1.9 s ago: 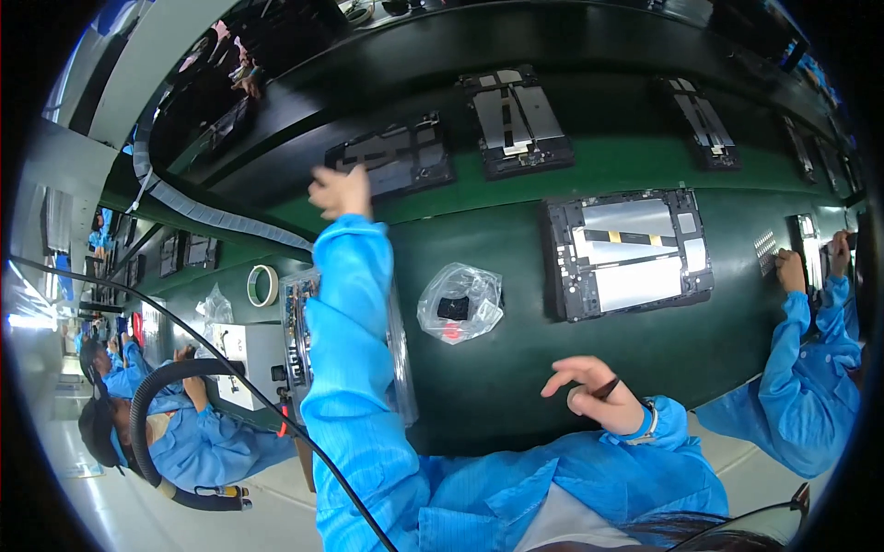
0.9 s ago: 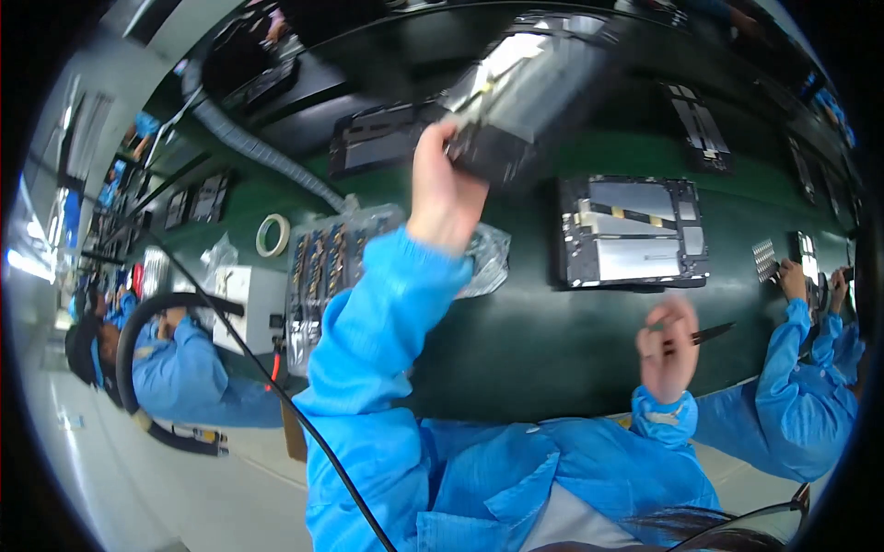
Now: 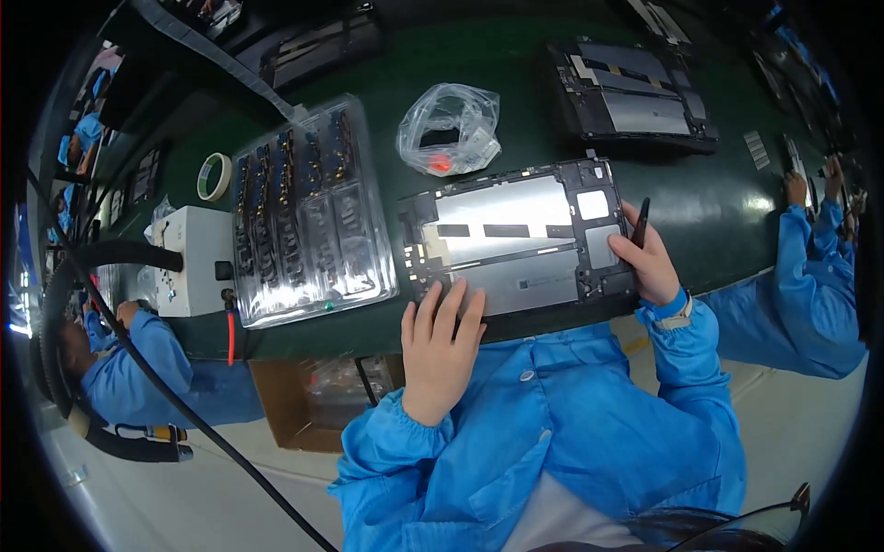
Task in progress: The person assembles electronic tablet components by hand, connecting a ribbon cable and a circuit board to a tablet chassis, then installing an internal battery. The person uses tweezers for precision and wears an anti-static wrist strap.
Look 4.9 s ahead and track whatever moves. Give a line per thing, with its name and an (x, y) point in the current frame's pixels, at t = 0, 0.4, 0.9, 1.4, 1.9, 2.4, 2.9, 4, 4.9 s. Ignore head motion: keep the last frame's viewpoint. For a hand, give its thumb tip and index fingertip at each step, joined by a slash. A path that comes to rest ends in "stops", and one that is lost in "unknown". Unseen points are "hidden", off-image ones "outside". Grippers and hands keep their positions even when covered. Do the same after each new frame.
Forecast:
black tweezers: (641, 224) (678, 215) (491, 122) (490, 128) (530, 256) (548, 342) (534, 353) (277, 397) (552, 185)
tiny black ring part: hidden hidden hidden hidden (426, 232) (443, 322) (430, 348) hidden hidden
left hand: (475, 328)/(479, 293) (506, 267)/(481, 210) (493, 197)/(457, 162) (492, 198)/(457, 164) (328, 223)/(368, 159) (364, 268)/(390, 189) (351, 293)/(374, 203) (238, 428)/(222, 402) (496, 226)/(486, 184)
right hand: (612, 237)/(604, 203) (626, 209)/(597, 200) (464, 138)/(457, 122) (464, 144)/(455, 129) (486, 271)/(465, 238) (502, 355)/(490, 322) (491, 369)/(471, 344) (259, 409)/(252, 408) (529, 196)/(520, 184)

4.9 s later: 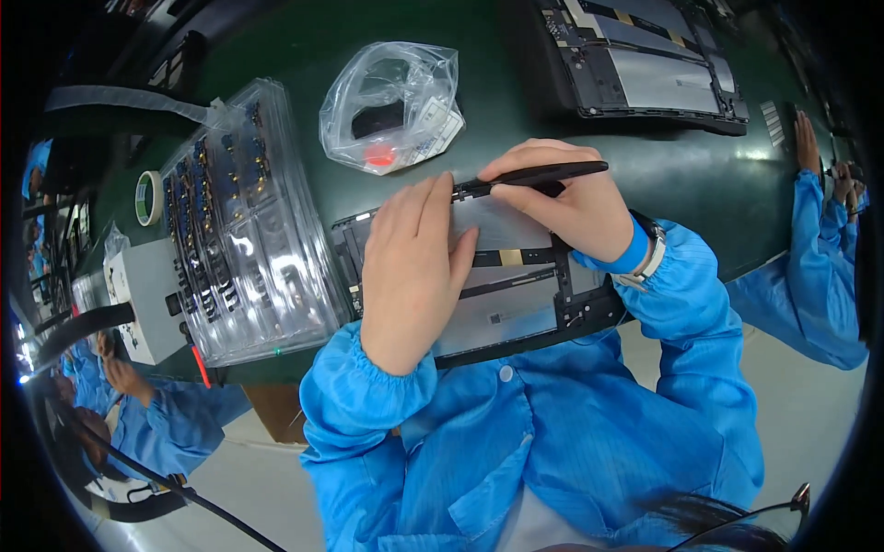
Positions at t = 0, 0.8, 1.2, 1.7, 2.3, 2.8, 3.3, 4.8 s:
black tweezers: (536, 175) (536, 185) (667, 224) (736, 292) (699, 333) (520, 312) (524, 352) (535, 370)
open tablet chassis: (490, 269) (485, 268) (472, 277) stops
black ribbon cable with small circuit board: hidden hidden hidden hidden (192, 259) (449, 351) (468, 305) (451, 351)
left hand: (462, 229)/(445, 178) (457, 234)/(432, 175) (310, 300)/(284, 246) (206, 206)/(205, 197) (173, 231)/(166, 222) (436, 405)/(455, 410) (451, 334)/(445, 324) (396, 344)/(370, 333)
right hand: (505, 191)/(491, 174) (507, 198)/(494, 177) (622, 241)/(601, 234) (687, 285)/(678, 289) (639, 328)/(631, 333) (444, 354)/(409, 341) (477, 345)/(462, 322) (501, 387)/(454, 365)

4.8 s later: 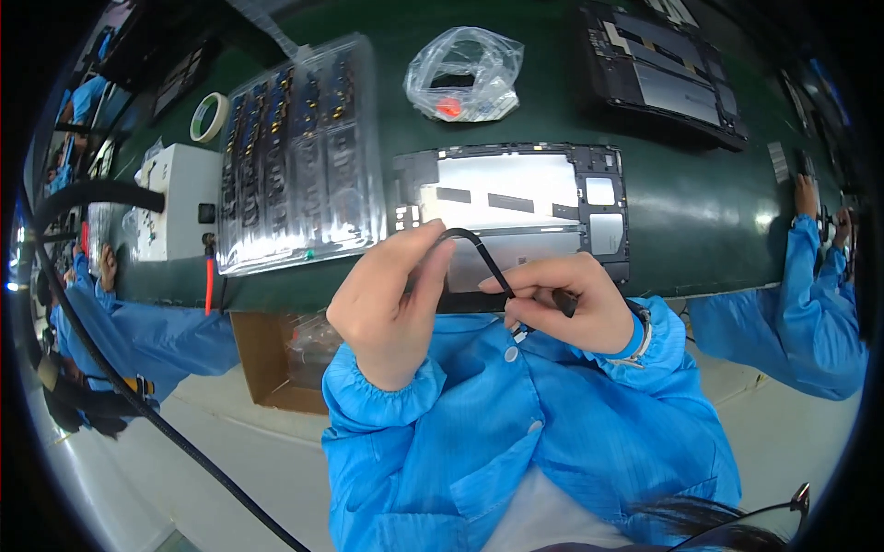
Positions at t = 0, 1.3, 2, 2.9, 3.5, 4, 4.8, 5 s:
black tweezers: (561, 299) (620, 330) (686, 243) (645, 231) (624, 226) (661, 183) (625, 202) (630, 190)
open tablet chassis: (511, 214) (511, 214) (511, 214) (511, 214) (534, 213) (538, 210) (548, 218) (559, 218)
black ribbon cable with small circuit board: (490, 262) (538, 273) (615, 187) (515, 171) (560, 182) (563, 178) (568, 179) (580, 174)
left hand: (441, 247)/(427, 220) (292, 259)/(287, 250) (489, 184)/(489, 139) (500, 204)/(500, 127) (503, 217)/(524, 158) (495, 232)/(513, 165) (499, 218)/(519, 189) (513, 210)/(527, 192)
right hand: (525, 318)/(488, 283) (541, 287)/(540, 271) (629, 203)/(631, 178) (538, 200)/(526, 171) (614, 215)/(615, 180) (624, 187)/(615, 156) (607, 187)/(611, 165) (612, 184)/(617, 157)

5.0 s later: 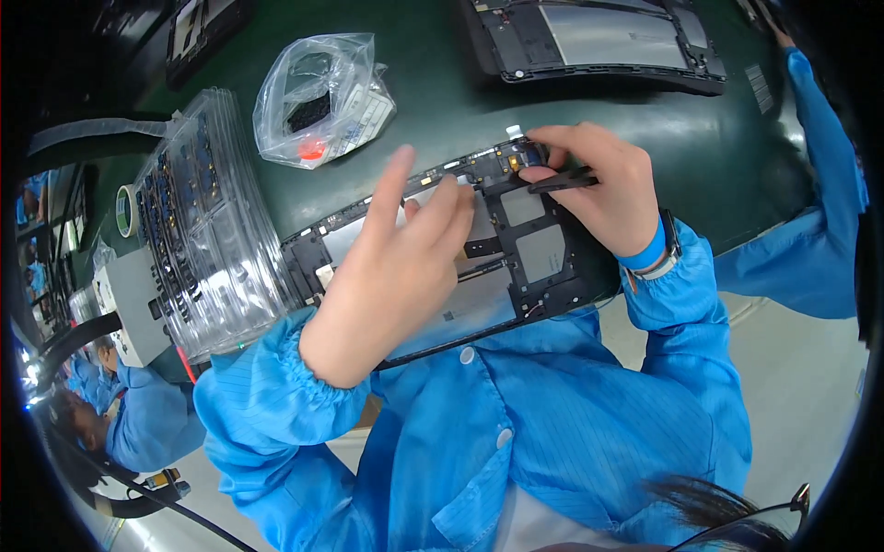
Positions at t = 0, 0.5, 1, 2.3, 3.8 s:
black tweezers: (564, 181) (457, 218) (433, 235) hidden (681, 281)
open tablet chassis: (463, 255) (430, 268) (434, 259) (468, 227) (443, 258)
black ribbon cable with small circuit board: (490, 177) (435, 196) hidden hidden (495, 169)
left hand: (414, 246)/(429, 218) (462, 401)/(488, 380) (449, 355)/(472, 319) (499, 367)/(567, 361) (336, 410)/(307, 358)
right hand: (538, 175)/(538, 141) (474, 186)/(431, 170) (460, 204)/(419, 188) (550, 273)/(527, 216) (642, 274)/(623, 219)

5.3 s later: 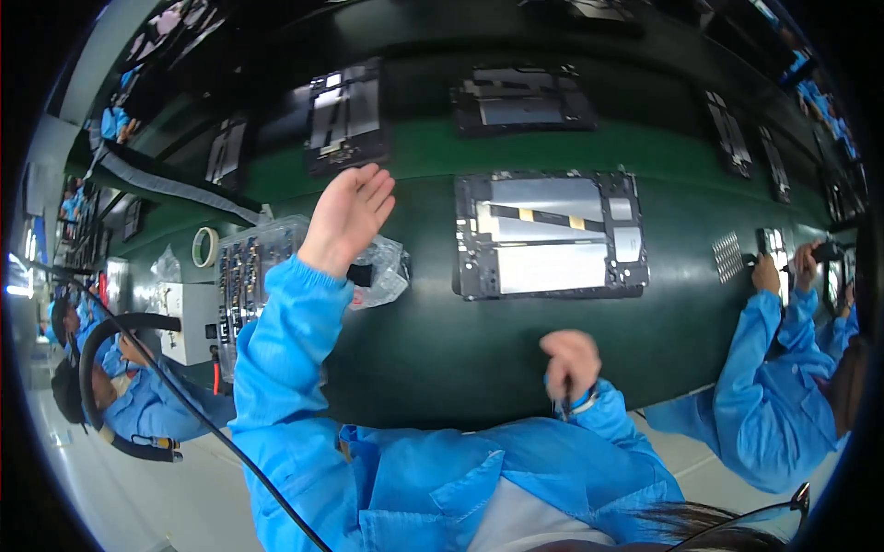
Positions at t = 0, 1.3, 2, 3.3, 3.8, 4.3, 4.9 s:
black tweezers: (568, 386) hidden (384, 248) (359, 409) (324, 459) (372, 433) (446, 385)
open tablet chassis: (345, 117) (413, 373) stops
tiny black ring part: hidden hidden hidden (311, 408) (286, 455) hidden hidden
left hand: (370, 170)/(381, 166) (382, 426)/(345, 385) (400, 308)/(384, 284) (258, 377)/(274, 323) (245, 431)/(241, 385) (215, 433)/(212, 426) (367, 394)/(363, 365)
right hand: (557, 354)/(558, 336) (525, 405)/(521, 389) (374, 257)/(368, 244) (344, 419)/(331, 400) (313, 464)/(298, 451) (207, 456)/(207, 451) (416, 385)/(411, 367)

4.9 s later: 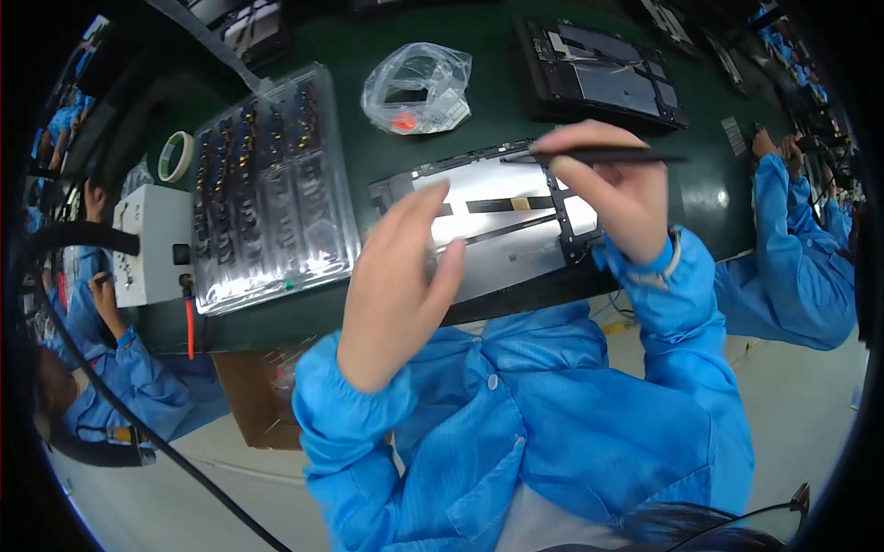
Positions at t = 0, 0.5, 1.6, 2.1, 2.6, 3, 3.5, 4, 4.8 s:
black tweezers: (597, 156) (533, 146) (665, 173) (659, 204) (576, 265) (537, 201) (544, 287) (517, 316) (529, 279)
black ribbon cable with small circuit board: hidden hidden hidden (247, 191) (259, 203) (470, 206) (483, 219) (431, 279) (456, 254)
left hand: (449, 241)/(437, 196) (468, 184)/(467, 150) (244, 176)/(240, 162) (244, 161)/(239, 151) (253, 256)/(248, 224) (467, 310)/(485, 299) (452, 260)/(465, 228) (251, 383)/(244, 376) (412, 235)/(397, 208)
right hand: (549, 174)/(536, 150) (510, 159)/(500, 145) (641, 181)/(630, 189) (619, 207)/(614, 205) (522, 270)/(489, 265) (474, 240)/(456, 222) (488, 259)/(479, 238) (470, 312)/(452, 296) (478, 306)/(464, 292)

